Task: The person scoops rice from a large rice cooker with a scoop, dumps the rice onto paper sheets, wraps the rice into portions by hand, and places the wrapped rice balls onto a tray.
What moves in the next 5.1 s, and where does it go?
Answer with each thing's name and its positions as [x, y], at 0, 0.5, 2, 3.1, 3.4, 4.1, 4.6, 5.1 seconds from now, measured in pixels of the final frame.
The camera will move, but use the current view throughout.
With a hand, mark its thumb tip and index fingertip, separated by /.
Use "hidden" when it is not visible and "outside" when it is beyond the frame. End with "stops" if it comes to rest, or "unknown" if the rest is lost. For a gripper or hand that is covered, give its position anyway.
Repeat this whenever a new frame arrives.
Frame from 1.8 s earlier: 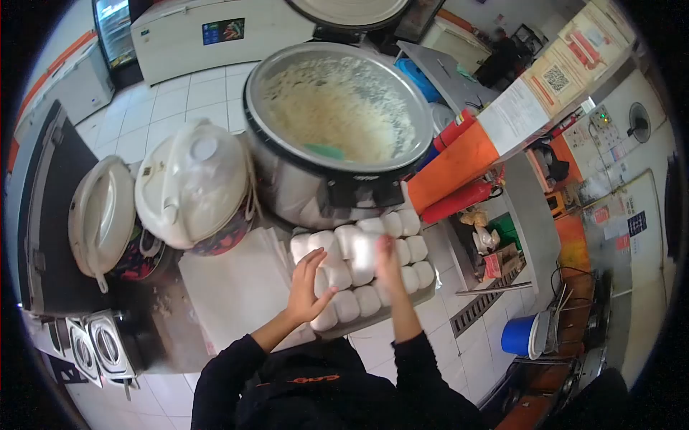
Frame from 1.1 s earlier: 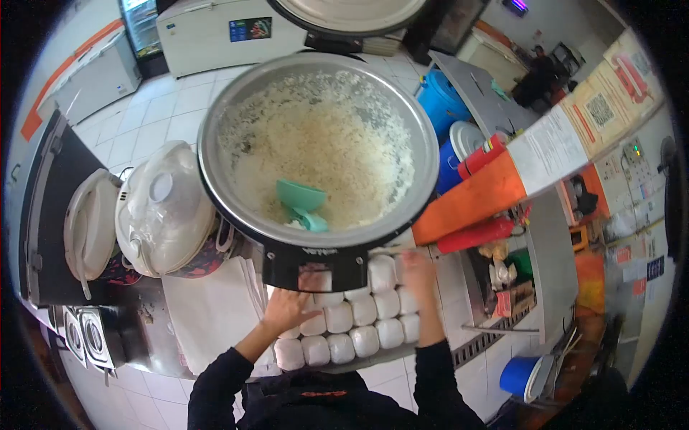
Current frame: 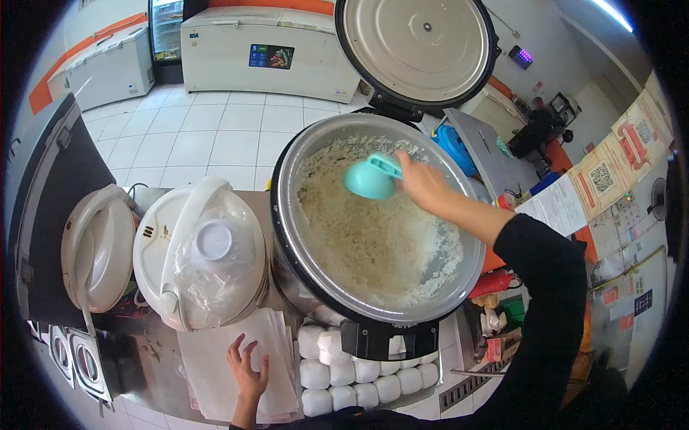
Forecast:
teal plastic rice scoop: [371, 178] [332, 190] [369, 240] [390, 223] [417, 209] [467, 198] [475, 213] [272, 371]
portion of white rice: hidden hidden [368, 243] [372, 225] [394, 211] [458, 197] [469, 217] [235, 389]
left hand: [266, 359]/[255, 346] [277, 365]/[268, 352] [298, 360]/[286, 337] [297, 361]/[285, 341] [287, 372]/[274, 351] [215, 403]/[199, 383] [194, 408]/[177, 388] [231, 405]/[200, 361]
right hand: [402, 179]/[403, 162] [366, 193]/[359, 176] [398, 246]/[403, 244] [411, 242]/[415, 243] [428, 241]/[425, 241] [461, 242]/[457, 245] [463, 261]/[458, 265] [268, 409]/[270, 409]

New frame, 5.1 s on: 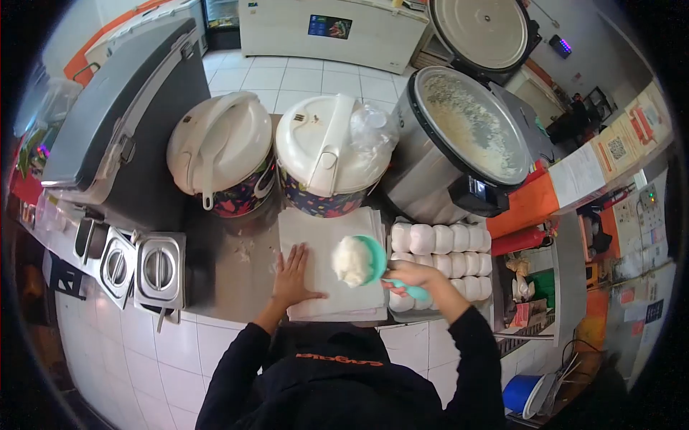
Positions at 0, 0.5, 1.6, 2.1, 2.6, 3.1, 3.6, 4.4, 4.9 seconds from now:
teal plastic rice scoop: [369, 260] [330, 271] [455, 133] stops
white wrapping paper sheet: [328, 263] [328, 263] [331, 261] [329, 260] [329, 259] [331, 259] [329, 274] stops
portion of white rice: [351, 260] hidden [331, 265] [331, 265] [331, 265] [331, 265] [327, 279] hidden hidden
left hand: [325, 297]/[305, 249] [323, 298]/[295, 249] [315, 290]/[310, 290] [314, 286]/[312, 283] [315, 287]/[308, 285] [325, 288]/[314, 272] [292, 301]/[293, 297] [324, 303]/[332, 284] [312, 276]/[310, 272]
right hand: [380, 276]/[379, 280] [347, 292]/[333, 268] [361, 275]/[356, 257] [347, 294]/[354, 285] [337, 303]/[348, 289] [349, 291]/[350, 285] [363, 308]/[363, 306] [347, 239]/[350, 223] [339, 281]/[339, 278]

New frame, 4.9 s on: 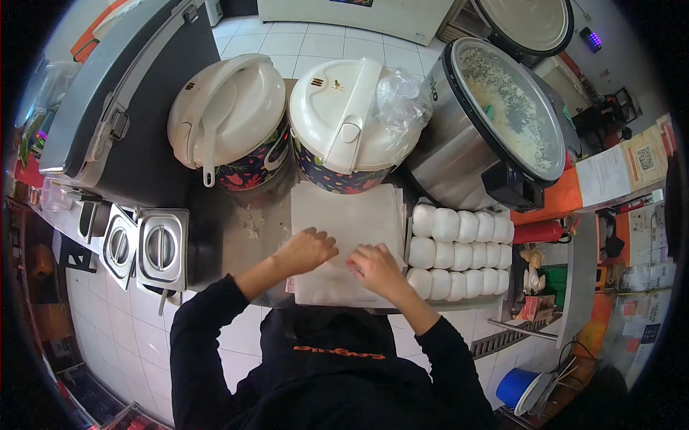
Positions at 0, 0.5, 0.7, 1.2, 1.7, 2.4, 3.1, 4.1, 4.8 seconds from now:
teal plastic rice scoop: [490, 112] [490, 112] [490, 112] [490, 112] [490, 112] [490, 112] [490, 112] [490, 112] [480, 141]
white wrapping paper sheet: [341, 261] [343, 269] [340, 264] [341, 257] [338, 263] [337, 253] [359, 257] [445, 257] [444, 257]
white wrapping paper sheet: hidden hidden hidden hidden [344, 223] [344, 223] [344, 223] [344, 223] [347, 237]
portion of white rice: hidden hidden [340, 264] [341, 258] [338, 263] [348, 260] [359, 257] hidden hidden
left hand: [324, 260]/[323, 255] [329, 283]/[341, 269] [311, 276]/[318, 263] [322, 239]/[320, 229] [321, 267]/[323, 258] [337, 261]/[340, 257] [351, 242]/[348, 257] [439, 275]/[454, 244] [411, 253]/[399, 223]
right hand: [353, 268]/[354, 265] [352, 286]/[352, 273] [365, 281]/[364, 269] [360, 251]/[366, 244] [359, 274]/[358, 262] [342, 251]/[338, 244] [356, 261]/[363, 246] [462, 249]/[459, 255] [498, 121]/[489, 120]

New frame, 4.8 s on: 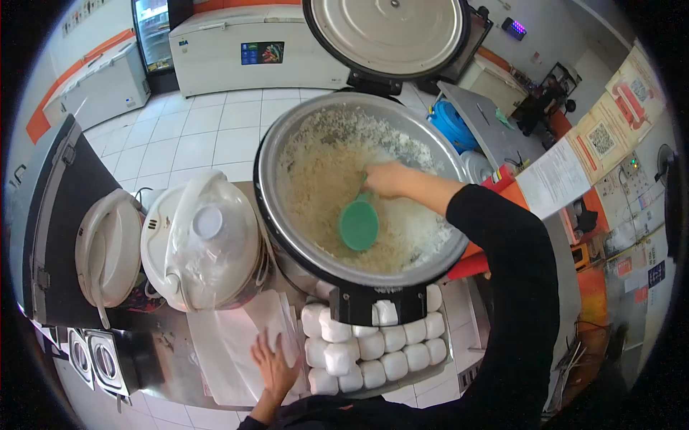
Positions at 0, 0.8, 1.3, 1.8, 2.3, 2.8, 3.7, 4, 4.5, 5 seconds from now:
teal plastic rice scoop: [358, 221] [352, 147] [337, 208] [329, 167] [331, 240] [349, 181] [316, 202] [330, 233] [425, 174] [265, 372]
white wrapping paper sheet: [239, 349] [245, 346] [245, 341] [249, 346] [250, 355] [269, 352] [251, 350] stops
portion of white rice: hidden hidden hidden hidden hidden hidden hidden [322, 237] [403, 164] [254, 362]
left hand: [302, 358]/[278, 334] [261, 359]/[244, 354] [243, 353]/[232, 348] [247, 365]/[244, 358] [214, 365]/[210, 359] [237, 353]/[223, 337] [252, 360]/[231, 336] [261, 365]/[233, 339] [259, 379]/[235, 341] [247, 386]/[224, 353]
right hand: [377, 190]/[367, 190] [383, 145]/[378, 134] [360, 210]/[356, 196] [357, 163]/[356, 153] [360, 241]/[359, 232] [379, 186]/[384, 181] [339, 204]/[346, 197] [353, 237]/[364, 236] [427, 214]/[433, 228] [279, 389]/[289, 397]

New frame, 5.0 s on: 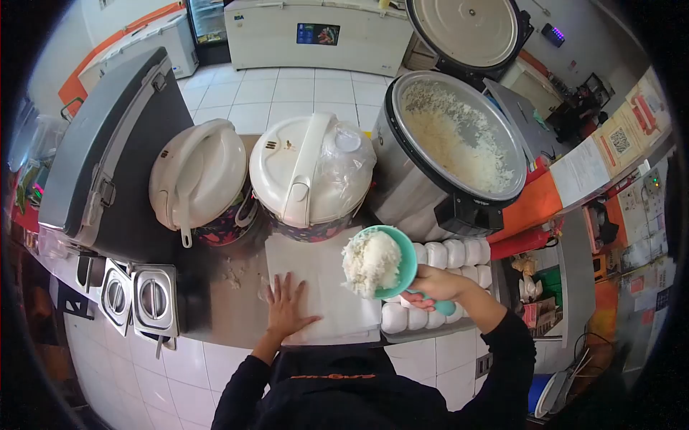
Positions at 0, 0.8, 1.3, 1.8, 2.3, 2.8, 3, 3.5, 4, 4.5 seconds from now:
teal plastic rice scoop: [390, 263] [419, 145] [411, 141] [441, 233] [330, 280] [328, 287] [331, 285] [442, 142] stops
portion of white rice: [370, 262] [408, 164] [420, 126] [436, 224] hidden hidden hidden [324, 292] [324, 292] [315, 306]
left hand: [320, 318]/[304, 282] [312, 301]/[306, 278] [314, 301]/[307, 276] [317, 317]/[303, 280] [312, 321]/[291, 275] unknown
right hand: [398, 281]/[400, 294] [434, 150]/[438, 155] [435, 147]/[445, 155] [462, 247]/[458, 255] [350, 287]/[338, 263] [343, 311]/[329, 288] [343, 312]/[344, 286] [463, 234]/[439, 204] [365, 316]/[363, 307] [355, 337]/[354, 335]

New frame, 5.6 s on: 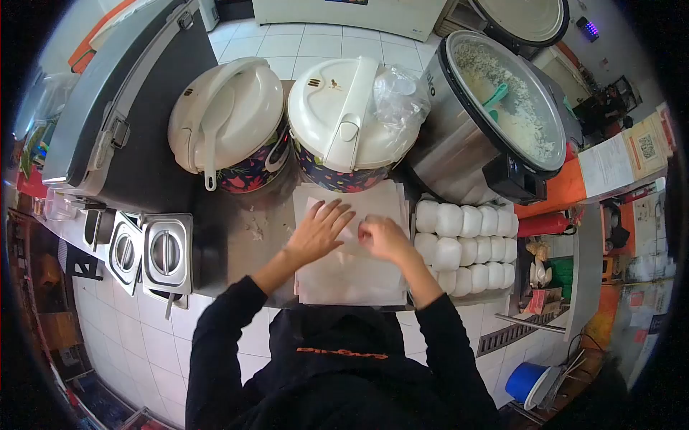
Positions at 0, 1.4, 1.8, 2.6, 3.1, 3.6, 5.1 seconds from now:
teal plastic rice scoop: [493, 104] [493, 104] [493, 104] [493, 104] [493, 104] [493, 104] [473, 83]
white wrapping paper sheet: [349, 242] [347, 258] [344, 262] [352, 253] [365, 260] [475, 250] [467, 252]
portion of white rice: hidden [347, 258] [345, 262] [358, 261] [366, 260] hidden hidden
left hand: [344, 234]/[351, 208] [328, 253]/[328, 242] [326, 264]/[332, 251] [348, 252]/[343, 245] [360, 243]/[359, 251] [447, 281]/[463, 242] [374, 230]/[356, 202]
right hand: [361, 241]/[364, 235] [367, 260]/[373, 254] [362, 276]/[362, 259] [356, 266]/[350, 254] [364, 268]/[375, 248] [485, 240]/[490, 245] [494, 85]/[490, 72]

